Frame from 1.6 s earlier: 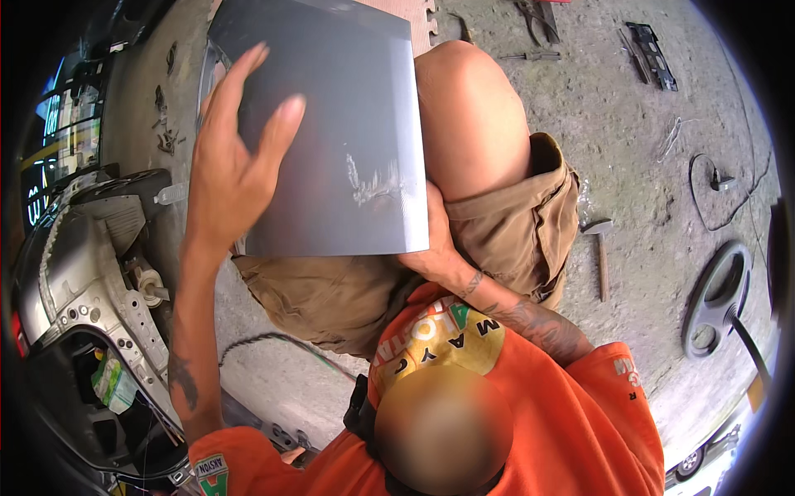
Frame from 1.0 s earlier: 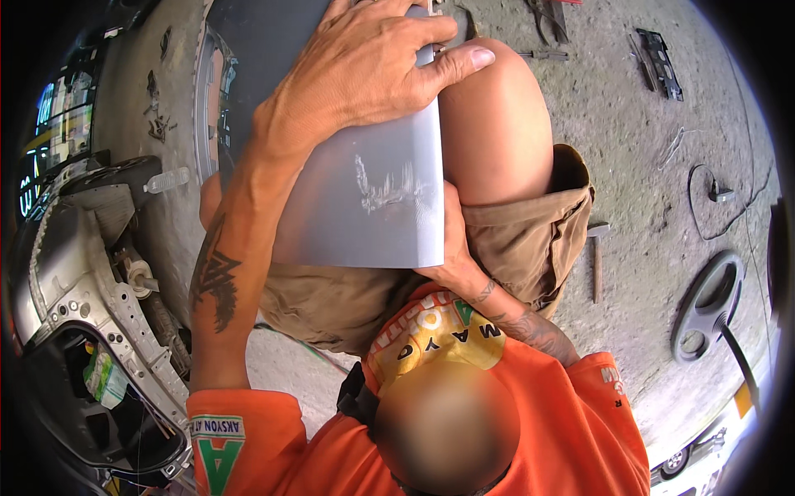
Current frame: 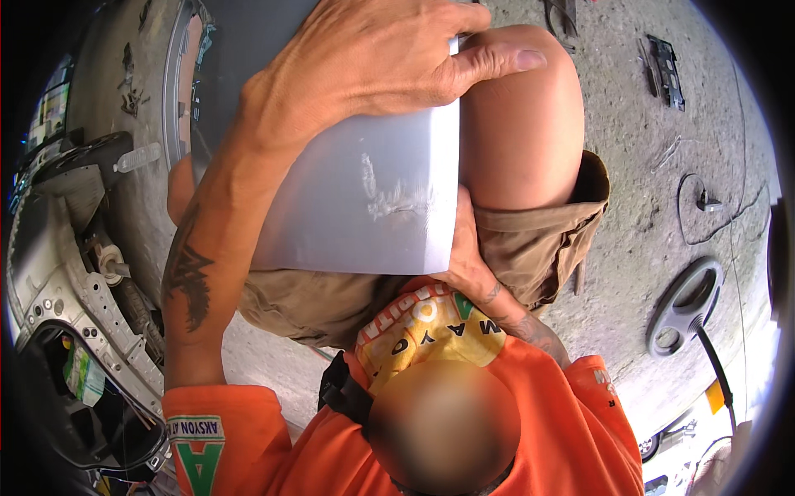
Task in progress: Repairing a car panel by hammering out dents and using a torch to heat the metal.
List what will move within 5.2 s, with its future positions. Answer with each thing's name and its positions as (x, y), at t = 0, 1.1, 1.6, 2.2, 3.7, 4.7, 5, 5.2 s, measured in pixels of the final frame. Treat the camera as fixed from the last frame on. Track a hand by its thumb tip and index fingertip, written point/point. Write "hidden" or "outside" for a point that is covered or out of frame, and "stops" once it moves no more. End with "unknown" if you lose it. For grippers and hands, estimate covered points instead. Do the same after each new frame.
silver car fender panel: (342, 139) (358, 142) (360, 150) (352, 141) (337, 120) (347, 130) (345, 128) (332, 158)
dark metal dolly block: hidden hidden hidden hidden hidden hidden (463, 231) (399, 274)
left hand: (529, 62)/(456, 33) (531, 58)/(452, 29) (532, 52)/(454, 38) (542, 57)/(464, 20) (539, 61)/(452, 28) (531, 72)/(453, 28) (526, 63)/(451, 30) (490, 33)/outside
right hand: (384, 223)/(385, 195) (394, 219)/(397, 194) (384, 228)/(394, 193) (384, 225)/(390, 187) (391, 225)/(383, 193) (389, 241)/(385, 207) (402, 241)/(397, 206) (393, 235)/(376, 236)

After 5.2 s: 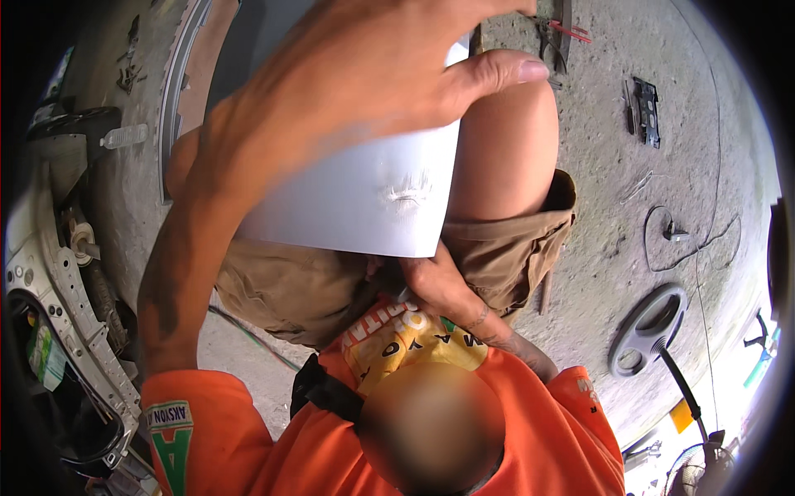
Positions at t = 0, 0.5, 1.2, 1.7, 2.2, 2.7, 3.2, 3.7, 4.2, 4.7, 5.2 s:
silver car fender panel: (342, 155) (342, 155) (348, 109) (345, 115) (357, 125) (354, 125) (361, 130) (350, 133) (356, 126) (349, 122) (357, 124)
wooden-handled hammer: (545, 293) (545, 293) (560, 263) (617, 278) (567, 254) (548, 251) (533, 240) (517, 240) (541, 256) (507, 232) (510, 210)
dark metal dolly block: (389, 273) (384, 290) (391, 262) (395, 246) hidden hidden hidden hidden hidden hidden hidden
left hand: (524, 72)/(492, 36) (366, 259)/(378, 241) (373, 186)/(389, 173) (371, 207)/(391, 194) (391, 194)/(414, 184) (380, 209)/(412, 203) (389, 206)/(413, 193) (390, 207)/(412, 197) (387, 210)/(408, 200) (378, 208)/(396, 196) (400, 199)/(403, 193)
right hand: (388, 235)/(371, 235) (386, 279)/(391, 239) (543, 262)/(563, 266) (622, 281)/(610, 258) (528, 268)/(528, 241) (514, 261)/(518, 227) (504, 264)/(513, 223) (503, 261)/(508, 223) (512, 272)/(520, 228) (491, 268)/(503, 225) (494, 245)/(513, 207)

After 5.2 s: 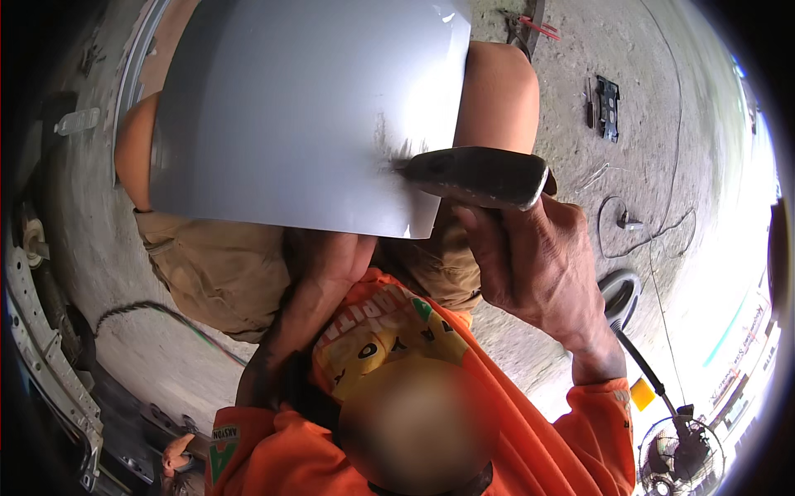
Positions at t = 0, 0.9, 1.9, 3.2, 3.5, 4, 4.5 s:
silver car fender panel: (311, 99) (316, 93) (320, 89) (323, 80) (324, 90) (330, 67) (316, 64)
wooden-handled hammer: (481, 185) (497, 173) (486, 152) (521, 156) (499, 186) (614, 199) (504, 289)
dark metal dolly block: hidden hidden hidden hidden (378, 218) (359, 213) hidden
left hand: (353, 179)/(356, 173) (330, 174)/(351, 161) (330, 172)/(352, 159) (329, 165)/(354, 149) (356, 174)/(375, 174) (330, 159)/(344, 147) (358, 146)/(346, 133)
right hand: (468, 221)/(490, 179) (482, 203)/(483, 180) (477, 195)/(505, 159) (492, 196)/(505, 169) (487, 215)/(495, 170) (590, 207)/(583, 193) (497, 287)/(504, 293)

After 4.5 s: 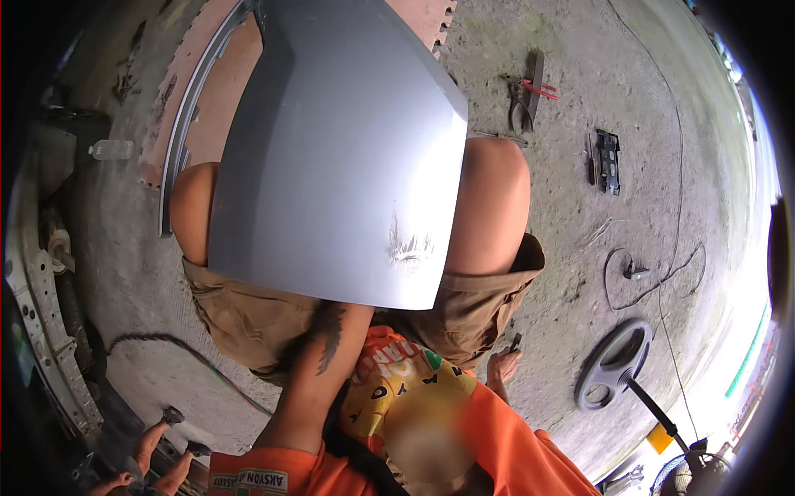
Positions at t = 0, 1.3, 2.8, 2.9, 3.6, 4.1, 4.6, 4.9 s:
silver car fender panel: (338, 143) (343, 123) (360, 39) (370, 40) (369, 46) (373, 39) stops
left hand: (375, 221)/(364, 207) (259, 266)/(284, 247) (280, 106)/(297, 101) (313, 95)/(327, 100) (401, 136)/(398, 105) (378, 171)/(378, 155) (346, 204)/(342, 192) (377, 219)/(379, 214)
right hand: (506, 346)/(513, 351) (430, 240)/(426, 267) (388, 133)/(413, 129) (408, 180)/(422, 180) (401, 260)/(407, 255) (392, 247)/(396, 247) (360, 252)/(366, 251) (392, 218)/(396, 219)

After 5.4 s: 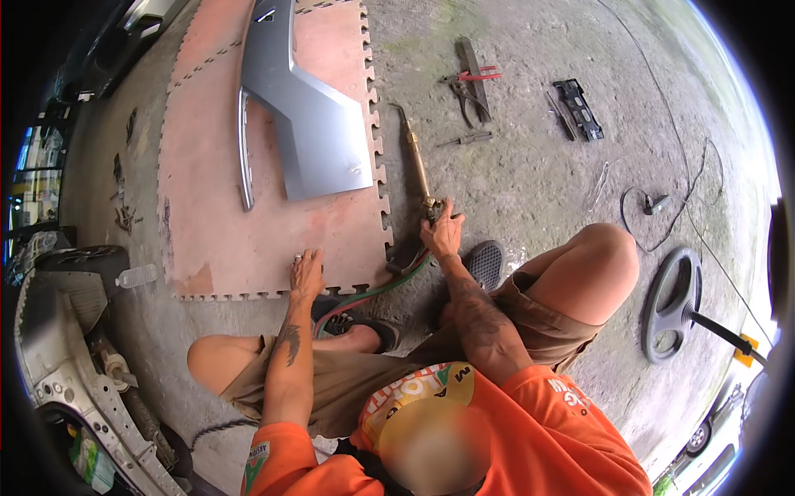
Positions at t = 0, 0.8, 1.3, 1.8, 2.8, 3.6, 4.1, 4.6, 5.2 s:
brass gas torch: (417, 166) (406, 196) (388, 191) (360, 203) (393, 195) (412, 230) (403, 226) (400, 223) (394, 221)
small black lighter: hidden hidden hidden hidden (385, 218) (401, 244) (393, 240) (390, 238) (387, 238)
left hand: (314, 275)/(316, 261) (339, 256)/(334, 259) (353, 250)/(346, 246) (301, 174)/(320, 171) (410, 204)/(415, 212) (427, 239)/(424, 250) (412, 231)/(415, 245) (411, 231)/(414, 244) (404, 228)/(411, 236)
right hand: (421, 222)/(447, 196) (420, 267)/(428, 244) (434, 255)/(417, 244) (408, 275)/(402, 263) (445, 259)/(434, 238) (439, 280)/(446, 291) (428, 276)/(441, 285) stops

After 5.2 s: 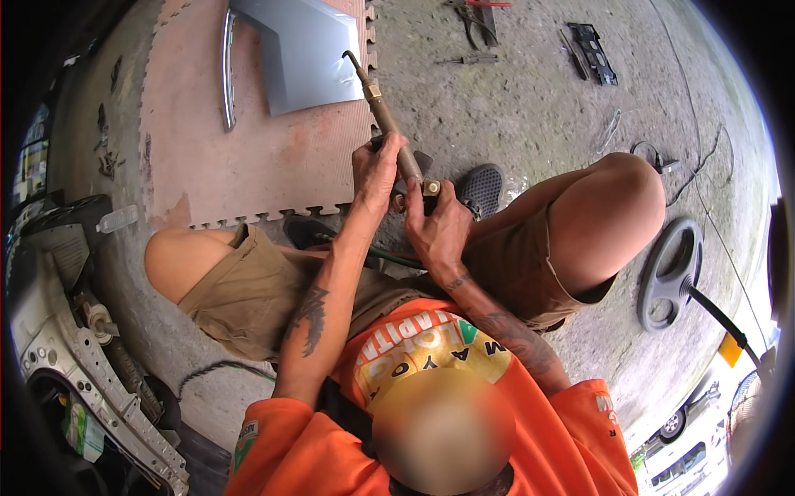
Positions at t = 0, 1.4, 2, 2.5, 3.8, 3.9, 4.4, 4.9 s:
silver car fender panel: (304, 37) (304, 37) (304, 37) (302, 32) (185, 86) (185, 89) (198, 95) (217, 105)
dark metal dolly block: (422, 161) (422, 161) (422, 161) (422, 161) (411, 160) (405, 161) hidden hidden
brass gas torch: (386, 124) (389, 123) (423, 73) (443, 75) (443, 91) stops
small black lighter: (376, 144) (381, 144) (344, 178) (325, 197) hidden hidden hidden hidden
left hand: (397, 133)/(404, 145) (403, 134)/(406, 153) (343, 129)/(335, 142) (275, 99)/(291, 104) (150, 204)/(168, 183) (152, 202)/(169, 182) (163, 207)/(176, 187) (172, 197)/(185, 179)
right hand: (414, 185)/(432, 197) (417, 187)/(436, 201) (421, 127)/(430, 137) (465, 114)/(455, 123) (402, 176)/(434, 175) (400, 177)/(424, 174) (359, 153)/(365, 144) (303, 213)/(297, 179)

